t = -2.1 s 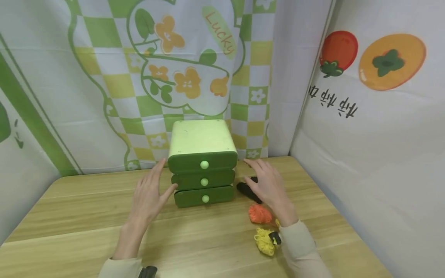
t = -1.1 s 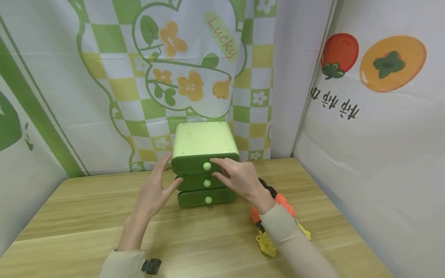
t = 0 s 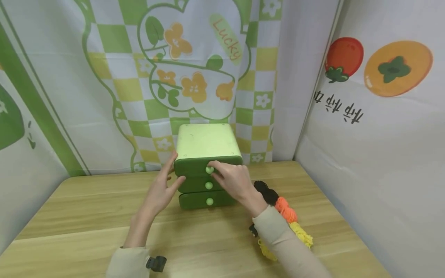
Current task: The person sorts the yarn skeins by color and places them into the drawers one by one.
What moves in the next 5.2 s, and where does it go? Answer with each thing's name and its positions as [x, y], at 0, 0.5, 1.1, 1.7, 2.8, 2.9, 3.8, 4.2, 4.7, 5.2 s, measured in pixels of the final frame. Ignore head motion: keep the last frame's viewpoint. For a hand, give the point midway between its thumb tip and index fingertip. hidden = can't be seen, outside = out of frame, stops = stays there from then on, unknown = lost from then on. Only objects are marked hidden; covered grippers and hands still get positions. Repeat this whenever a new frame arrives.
green top drawer with round knob: [208, 166] [209, 168] [209, 172] [211, 178] stops
right hand: [204, 169] [204, 172] [205, 175] [207, 182] [216, 181] [220, 181] [244, 177] [246, 175] [243, 177] [242, 178]

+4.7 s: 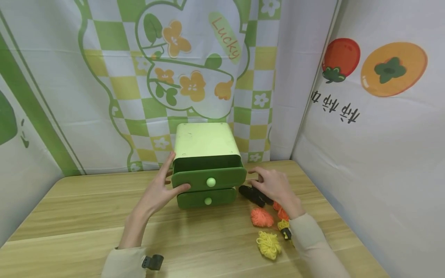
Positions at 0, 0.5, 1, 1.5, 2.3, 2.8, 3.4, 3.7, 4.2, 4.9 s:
black yarn skein: [252, 195] [252, 195] [252, 195] [252, 195] [251, 196] [252, 197] [253, 198] [253, 198] [255, 190] [254, 170]
right hand: [241, 176] [240, 178] [238, 182] [241, 186] [243, 192] [245, 194] [245, 195] [245, 195] [245, 185] [246, 166]

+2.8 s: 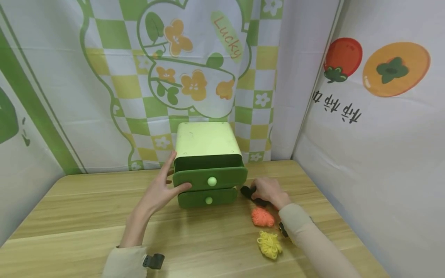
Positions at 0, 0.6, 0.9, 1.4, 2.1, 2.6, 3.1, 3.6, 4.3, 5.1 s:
black yarn skein: [253, 197] [254, 198] [254, 198] [255, 190] [255, 170] [250, 156] [229, 147] [206, 151] [196, 162] hidden
right hand: [246, 194] [246, 195] [246, 195] [246, 184] [248, 166] [244, 153] [224, 146] [203, 151] [194, 162] [201, 155]

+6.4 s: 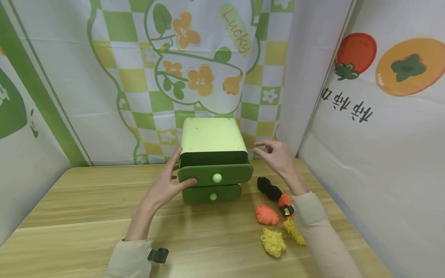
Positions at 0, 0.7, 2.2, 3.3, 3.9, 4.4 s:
black yarn skein: [269, 188] [269, 188] [269, 189] [268, 191] [269, 186] [269, 175]
right hand: [246, 148] [255, 164] [259, 181] [261, 188] [262, 181] [262, 171]

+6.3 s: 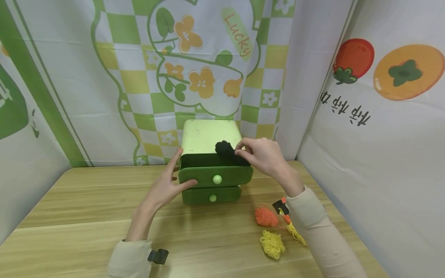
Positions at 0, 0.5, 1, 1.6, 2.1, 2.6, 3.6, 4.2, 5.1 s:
green top drawer with round knob: [216, 175] [216, 175] [216, 175] [216, 175] [216, 175] [215, 174] [214, 167] [215, 163] [215, 161]
black yarn skein: [232, 154] [225, 157] [219, 161] [219, 161] [219, 161] [219, 161] hidden hidden hidden
right hand: [229, 152] [225, 156] [226, 158] [222, 165] [212, 180] [210, 180] [210, 170] stops

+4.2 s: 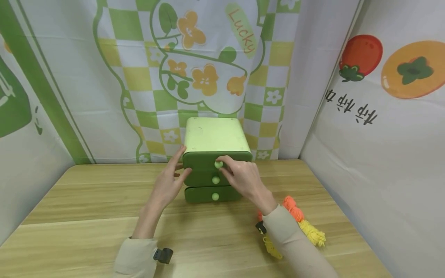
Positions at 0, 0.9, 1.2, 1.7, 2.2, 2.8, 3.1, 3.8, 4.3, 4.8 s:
right hand: [212, 165] [213, 166] [213, 171] [213, 177] [211, 178] [209, 180] stops

